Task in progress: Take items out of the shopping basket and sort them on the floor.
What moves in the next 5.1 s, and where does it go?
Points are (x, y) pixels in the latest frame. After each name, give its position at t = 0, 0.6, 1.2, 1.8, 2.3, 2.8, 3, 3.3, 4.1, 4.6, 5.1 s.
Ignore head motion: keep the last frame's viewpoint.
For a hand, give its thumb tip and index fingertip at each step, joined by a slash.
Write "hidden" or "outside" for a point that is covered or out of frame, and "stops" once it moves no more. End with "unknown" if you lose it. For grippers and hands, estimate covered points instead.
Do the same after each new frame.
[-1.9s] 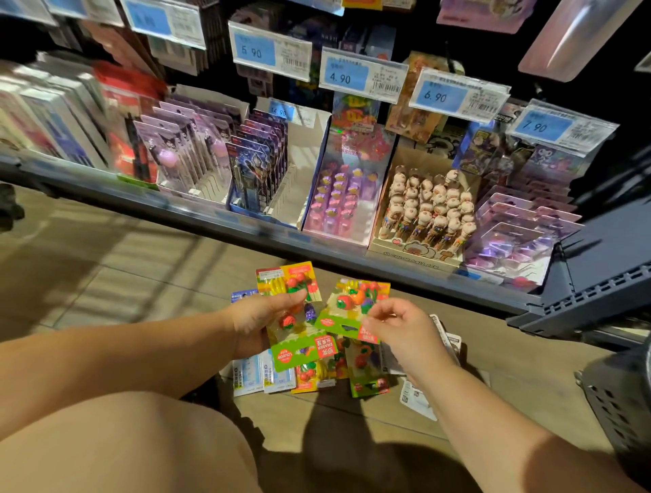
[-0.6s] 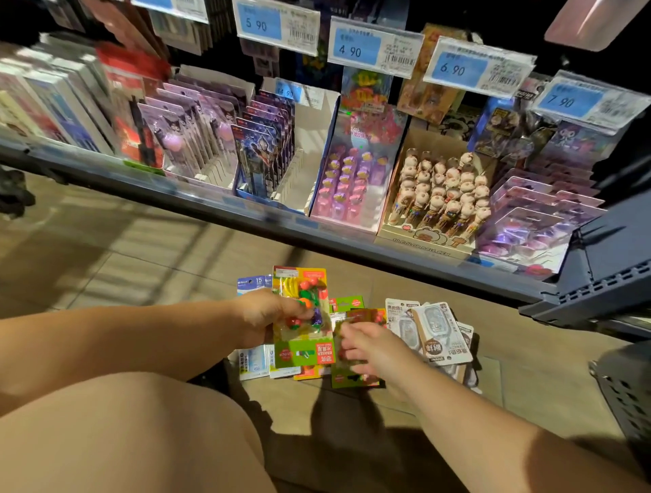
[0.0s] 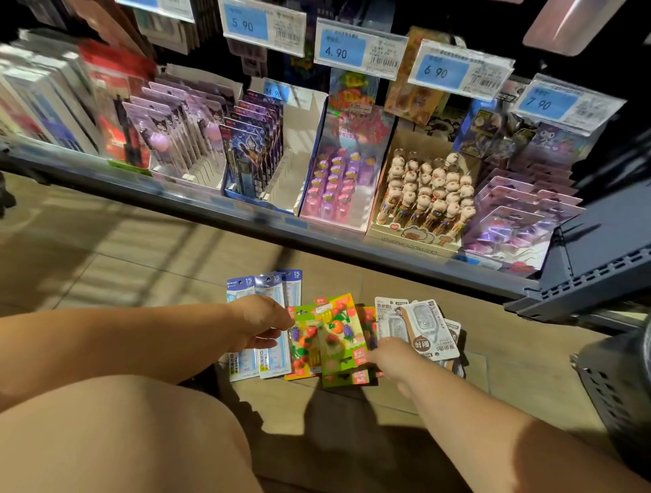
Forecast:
black shopping basket: (618, 391) (618, 391) outside outside outside outside outside outside outside outside outside
fruit eraser pack: (339, 333) (326, 316) stops
left hand: (292, 325)/(290, 323) (458, 280)/(447, 282) outside/(639, 301) outside outside outside outside outside outside outside outside
right hand: (366, 357)/(363, 352) (568, 224)/(560, 238) outside outside outside outside outside outside outside outside outside

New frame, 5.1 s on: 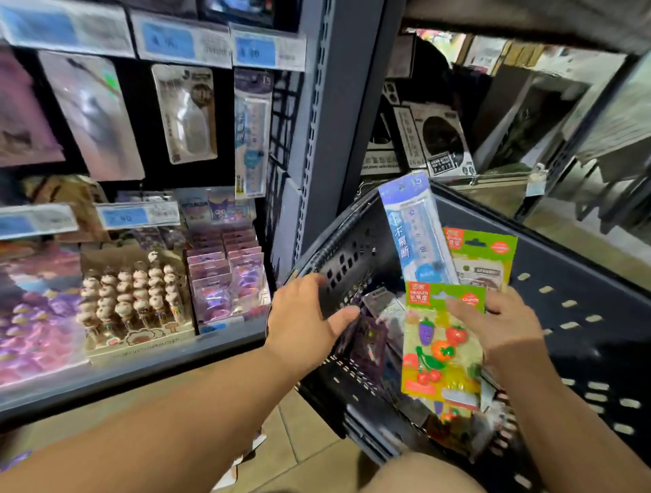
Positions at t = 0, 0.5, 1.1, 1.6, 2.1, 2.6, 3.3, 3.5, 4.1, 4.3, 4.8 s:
black shopping basket: (488, 325) outside stops
fruit eraser pack: (442, 344) (271, 288) outside outside outside (113, 460) outside stops
fruit eraser pack: (480, 254) (309, 178) outside outside outside outside outside outside outside outside outside
correction tape pack: (478, 276) (318, 203) (91, 301) outside outside outside outside outside outside (27, 484) (203, 426)
blue ruler pack: (419, 234) (241, 142) outside outside outside outside outside outside outside outside outside
left hand: (354, 305)/(321, 273) (275, 218)/(275, 209) outside outside outside outside outside outside outside outside outside
right hand: (441, 300)/(448, 311) (285, 233)/(280, 221) outside outside outside (126, 409)/(137, 416) outside outside outside (33, 435)/(13, 437) (206, 397)/(213, 388)

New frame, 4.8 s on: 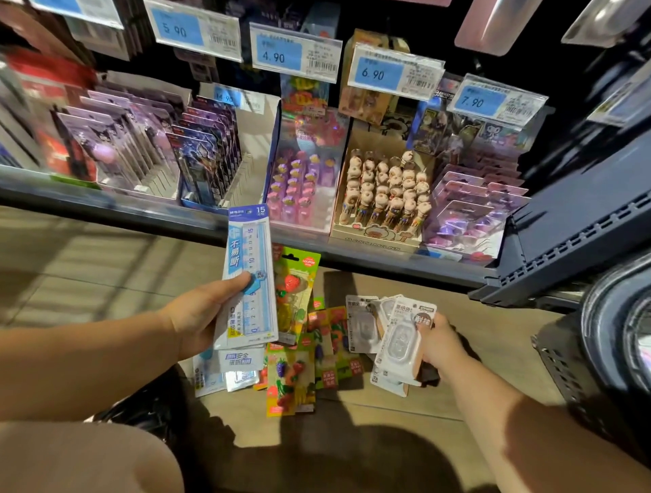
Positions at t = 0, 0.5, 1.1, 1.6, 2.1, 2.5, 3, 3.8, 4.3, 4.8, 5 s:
fruit eraser pack: (293, 290) (310, 293) (340, 335) (337, 377) stops
correction tape pack: (404, 341) (376, 325) stops
blue ruler pack: (249, 276) (265, 278) (239, 277) (266, 276) (271, 273) (255, 264) (232, 258) (213, 270) (224, 322) (209, 346) (209, 346)
bunch of blue ruler packs: (242, 359) (239, 353) (173, 368) (144, 301) (122, 284) (86, 274) outside outside (52, 342) (87, 350) (87, 350)
left hand: (252, 279)/(266, 288) (266, 283)/(281, 288) (250, 281)/(254, 283) (274, 281)/(277, 281) (245, 277)/(258, 276) (250, 270)/(252, 259) (198, 231)/(245, 241) (199, 271)/(202, 266) (200, 299)/(195, 302) (216, 321)/(215, 326) (246, 293)/(243, 302)
right hand: (420, 320)/(421, 313) (332, 285)/(329, 291) (341, 336)/(360, 317) (273, 303)/(280, 290) (282, 290)/(290, 267) (280, 282)/(279, 251) (258, 274)/(261, 264) (249, 278)/(250, 267) (260, 319)/(258, 317) (289, 326)/(290, 329) (320, 299)/(315, 302)

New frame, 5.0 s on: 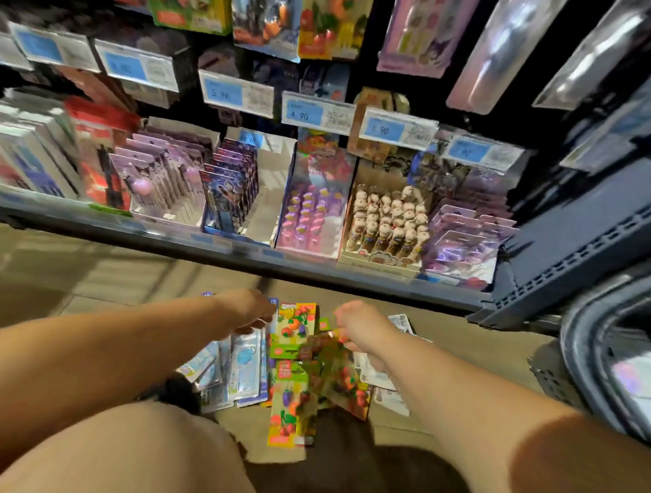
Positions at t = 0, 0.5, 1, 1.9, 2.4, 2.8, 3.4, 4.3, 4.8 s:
black shopping basket: (605, 366) (605, 366) outside outside outside outside outside outside outside
left hand: (274, 308)/(272, 316) (571, 288)/(535, 297) (647, 371)/(630, 291) (612, 371)/(644, 306) (608, 353)/outside (611, 353)/outside (599, 356)/outside (595, 358)/outside (601, 359)/outside
right hand: (342, 316)/(336, 319) (619, 276)/(611, 283) outside outside (607, 357)/(634, 368) outside/(618, 362) outside/(609, 360) unknown

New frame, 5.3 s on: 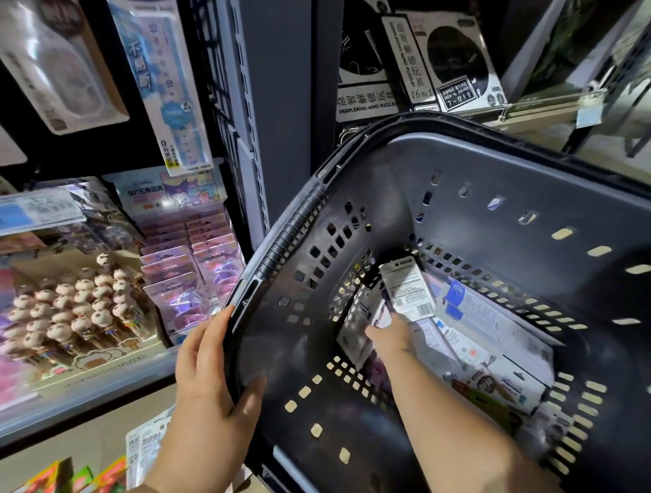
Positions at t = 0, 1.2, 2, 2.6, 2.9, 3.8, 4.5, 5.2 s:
black shopping basket: (442, 305) (511, 322) (491, 347) (321, 397) stops
pink Kuromi eraser pack: hidden (379, 440) outside outside outside outside outside outside
pink Kuromi eraser pack: (362, 325) (364, 324) (298, 324) (150, 375) outside outside outside outside
left hand: (257, 382)/(238, 310) (288, 410)/(271, 311) (268, 413)/(249, 342) (90, 405)/(152, 359) outside outside outside outside
right hand: (367, 328)/(378, 319) (387, 333)/(385, 281) (304, 319)/(314, 255) (172, 362)/(170, 296) outside outside outside outside

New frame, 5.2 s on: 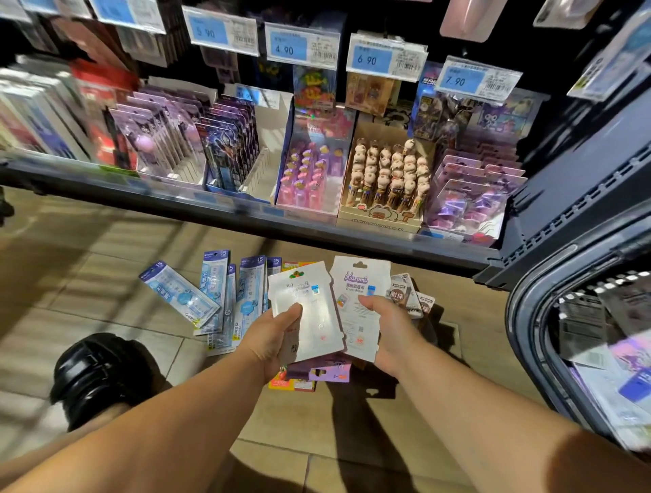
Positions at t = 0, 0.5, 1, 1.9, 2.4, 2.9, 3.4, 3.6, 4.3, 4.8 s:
pink Kuromi eraser pack: (360, 305) (367, 307) (369, 332) (347, 459) stops
pink Kuromi eraser pack: (320, 368) (323, 369) (312, 367) (319, 381) (340, 363) (356, 401) (327, 433) stops
pink Kuromi eraser pack: (305, 312) (307, 313) (296, 312) (297, 326) (302, 321) (275, 321) (324, 328) (335, 328) (337, 341) (320, 382)
left hand: (301, 305)/(304, 304) (305, 307)/(306, 306) (291, 306)/(292, 305) (293, 322)/(297, 321) (297, 319)/(304, 320) (272, 317)/(277, 312) (316, 326)/(320, 327) (311, 309)/(325, 334) (320, 356)/(307, 331) (325, 360)/(309, 345)
right hand: (356, 297)/(346, 290) (358, 280)/(341, 288) (362, 329)/(366, 313) (350, 336)/(344, 350) (339, 326)/(336, 324) (362, 390)/(362, 385) (357, 313)/(335, 343) (368, 308)/(342, 336) (345, 351)/(365, 318) (343, 365)/(369, 339)

